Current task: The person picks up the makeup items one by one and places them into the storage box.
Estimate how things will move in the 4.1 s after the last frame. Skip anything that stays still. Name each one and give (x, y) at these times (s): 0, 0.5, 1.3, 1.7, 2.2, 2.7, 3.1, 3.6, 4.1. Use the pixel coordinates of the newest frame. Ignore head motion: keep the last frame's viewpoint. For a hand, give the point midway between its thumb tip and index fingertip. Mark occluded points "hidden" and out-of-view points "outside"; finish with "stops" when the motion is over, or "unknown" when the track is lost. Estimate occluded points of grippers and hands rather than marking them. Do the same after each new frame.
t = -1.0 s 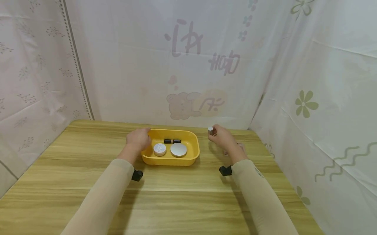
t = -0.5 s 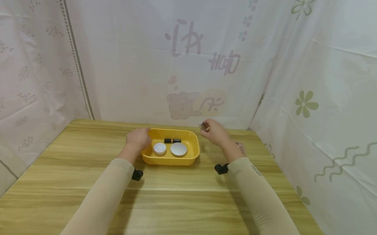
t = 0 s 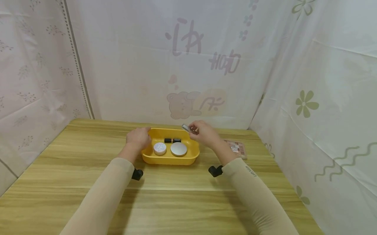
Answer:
silver lipstick tube: (189, 129) (176, 139) (171, 155) hidden hidden hidden hidden hidden hidden
right hand: (196, 132) (185, 142) (179, 155) (181, 153) (184, 146) (189, 138) (199, 129) (216, 129) (233, 136)

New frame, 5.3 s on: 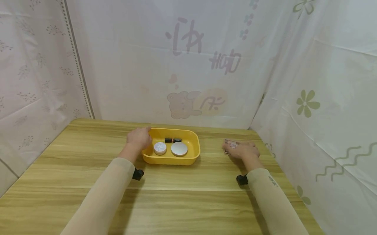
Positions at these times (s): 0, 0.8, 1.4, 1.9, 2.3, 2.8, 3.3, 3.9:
pink square eyeshadow palette: (235, 148) (233, 146) (232, 145) (228, 142) (218, 134) (198, 131) (182, 137) (177, 145)
right hand: (242, 146) (240, 149) (240, 150) (235, 145) (225, 137) (208, 133) (194, 140) (188, 148)

